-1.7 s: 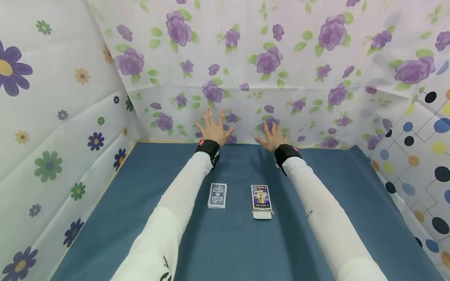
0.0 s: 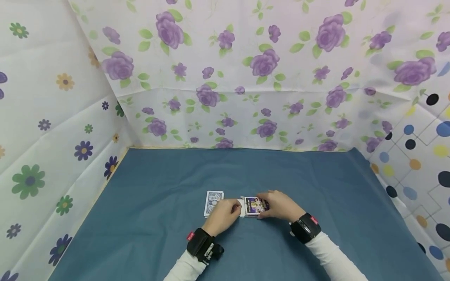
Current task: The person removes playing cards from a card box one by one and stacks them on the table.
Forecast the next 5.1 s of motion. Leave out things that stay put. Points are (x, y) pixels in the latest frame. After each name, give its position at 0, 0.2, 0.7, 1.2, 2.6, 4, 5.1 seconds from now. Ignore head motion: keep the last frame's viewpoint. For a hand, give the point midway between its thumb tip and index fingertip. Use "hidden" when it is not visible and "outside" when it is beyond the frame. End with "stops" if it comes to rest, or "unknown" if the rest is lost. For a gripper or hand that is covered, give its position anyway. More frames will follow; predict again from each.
purple card box: (255, 206) (256, 206) (255, 197) (254, 196) (256, 195) (258, 194) (254, 197)
blue-backed playing card: hidden hidden hidden hidden (237, 192) (211, 201) (215, 208)
left hand: (238, 205) (240, 205) (238, 197) (238, 198) (233, 195) (204, 186) (224, 188)
right hand: (253, 204) (253, 205) (252, 196) (249, 195) (252, 193) (254, 192) (250, 195)

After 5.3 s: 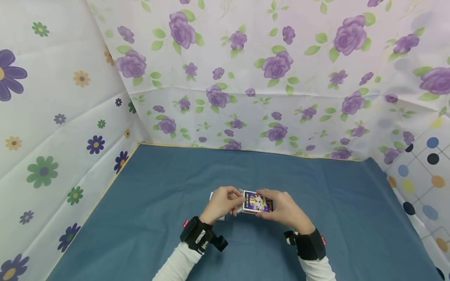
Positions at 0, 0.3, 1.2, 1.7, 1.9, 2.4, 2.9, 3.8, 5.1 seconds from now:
blue-backed playing card: hidden hidden hidden (240, 201) (241, 200) (234, 199) (207, 195) (218, 204) (217, 211)
left hand: (240, 197) (240, 200) (238, 204) (236, 199) (238, 199) (225, 198) (198, 185) (214, 189) (211, 213)

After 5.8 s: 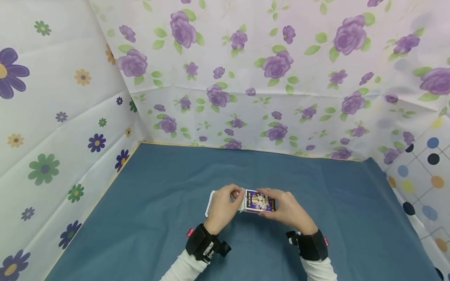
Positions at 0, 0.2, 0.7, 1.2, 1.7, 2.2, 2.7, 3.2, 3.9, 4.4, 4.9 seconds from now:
purple card box: (260, 201) (261, 202) (259, 203) (260, 202) (261, 198) (263, 195) stops
blue-backed playing card: hidden hidden hidden (242, 199) (237, 193) (215, 195) (213, 204) (215, 202) (216, 208) stops
left hand: (239, 191) (244, 199) (241, 202) (239, 199) (227, 190) (204, 183) (208, 188) (212, 186) (213, 187) (210, 181) (241, 189)
right hand: (255, 199) (256, 199) (254, 201) (254, 199) (255, 195) (258, 193) stops

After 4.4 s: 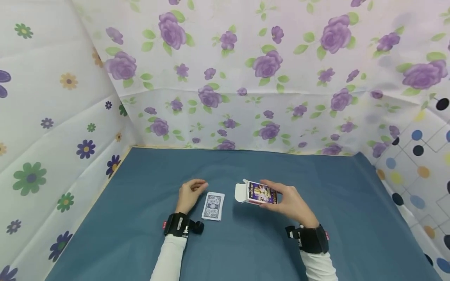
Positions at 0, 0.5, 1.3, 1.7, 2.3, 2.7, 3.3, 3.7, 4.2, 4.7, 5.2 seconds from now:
blue-backed playing card: hidden hidden hidden (223, 206) (223, 203) (224, 203) (200, 205) (207, 211) stops
left hand: (205, 182) (236, 189) (236, 197) (231, 194) (226, 192) (218, 190) (196, 185) (207, 188) (207, 190) (208, 190) (232, 188)

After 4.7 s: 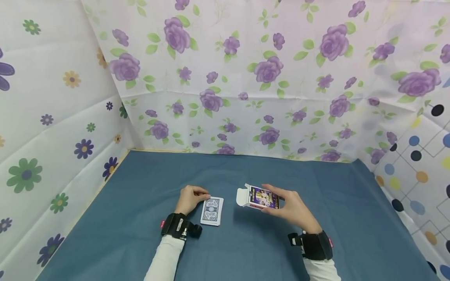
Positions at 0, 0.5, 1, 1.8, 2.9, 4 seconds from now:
blue-backed playing card: hidden hidden hidden (244, 197) (203, 190) (213, 213)
left hand: (208, 193) (233, 191) (240, 200) (240, 200) (189, 188) (204, 192)

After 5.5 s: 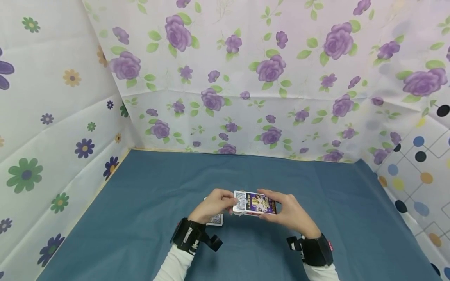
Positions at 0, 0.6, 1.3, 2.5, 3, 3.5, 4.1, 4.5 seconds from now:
blue-backed playing card: (240, 201) (224, 194) (213, 207) (210, 211) stops
blue-backed playing card: hidden hidden hidden hidden hidden (241, 201) (234, 195) (227, 191)
left hand: (234, 202) (212, 188) (206, 195) (236, 194) (240, 204) (237, 201) (223, 190) (212, 185)

